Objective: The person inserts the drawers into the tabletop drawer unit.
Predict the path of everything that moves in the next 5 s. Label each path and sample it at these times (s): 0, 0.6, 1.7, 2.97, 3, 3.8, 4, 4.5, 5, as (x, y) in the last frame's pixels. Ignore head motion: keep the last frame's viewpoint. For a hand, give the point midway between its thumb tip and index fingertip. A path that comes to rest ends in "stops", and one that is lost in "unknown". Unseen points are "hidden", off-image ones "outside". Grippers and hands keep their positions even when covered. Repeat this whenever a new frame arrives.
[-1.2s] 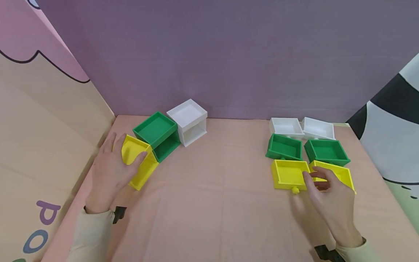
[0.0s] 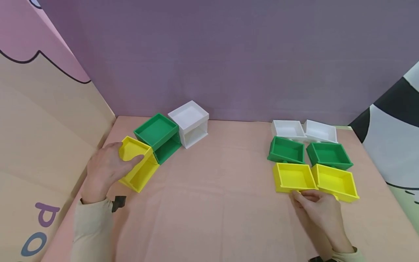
yellow plastic drawer: (295, 178) (293, 177) (279, 171) (224, 174) (223, 175) (195, 180) (190, 180) (180, 180) (169, 184)
right hand: (302, 192) (302, 190) (292, 185) (243, 184) (242, 184) (216, 188) (211, 188) (202, 186) (190, 189)

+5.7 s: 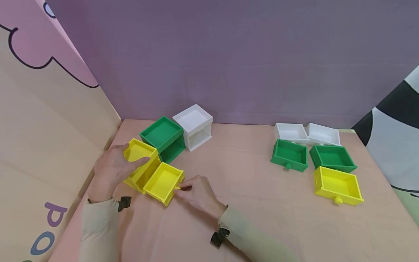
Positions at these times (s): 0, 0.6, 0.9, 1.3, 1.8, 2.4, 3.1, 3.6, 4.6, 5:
yellow plastic drawer: (164, 183) (160, 181) (160, 181) (159, 182) (158, 181) (157, 180) (157, 181) (156, 179) (151, 177) (149, 175)
right hand: (184, 188) (181, 186) (180, 186) (179, 186) (177, 186) (176, 185) (179, 186) (176, 183) (172, 180) (168, 178)

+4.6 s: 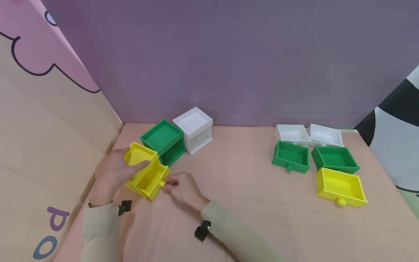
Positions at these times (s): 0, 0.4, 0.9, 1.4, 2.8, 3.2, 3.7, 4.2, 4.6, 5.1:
right hand: (172, 183) (169, 181) (167, 179) (170, 180) (211, 180) (229, 179) (255, 178) (287, 180) (319, 180) (344, 195)

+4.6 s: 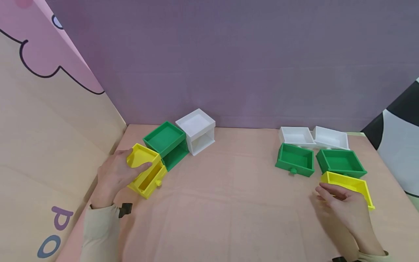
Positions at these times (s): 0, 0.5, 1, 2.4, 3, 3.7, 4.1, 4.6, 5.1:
yellow plastic drawer: (347, 188) (347, 188) (346, 190) (331, 178) (311, 174) (286, 172) (267, 175) (245, 180) (227, 183)
right hand: (324, 183) (350, 200) (353, 208) (345, 194) (324, 188) (300, 185) (281, 186) (261, 190) (245, 192)

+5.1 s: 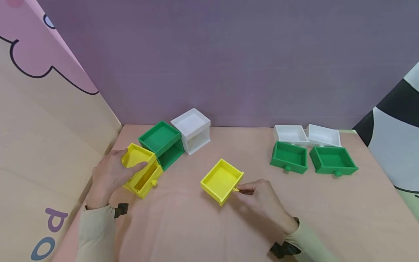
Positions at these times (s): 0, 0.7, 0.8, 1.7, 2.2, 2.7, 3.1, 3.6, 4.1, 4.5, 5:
yellow plastic drawer: (222, 181) (204, 182) (201, 183) (176, 186) (166, 184) (159, 181) (157, 181) (156, 180) stops
right hand: (241, 190) (224, 191) (221, 191) (197, 192) (187, 189) (181, 187) (179, 186) (178, 185) (176, 185) stops

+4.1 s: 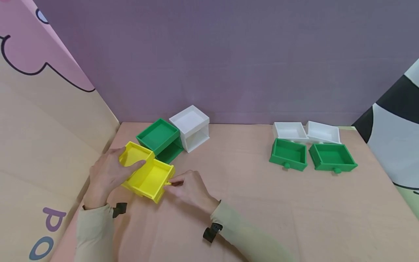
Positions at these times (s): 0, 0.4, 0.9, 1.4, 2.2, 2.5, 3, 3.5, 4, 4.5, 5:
right hand: (175, 183) (175, 182) (173, 182) (170, 183) (171, 184) (171, 182) (171, 180) (169, 180) (167, 178) stops

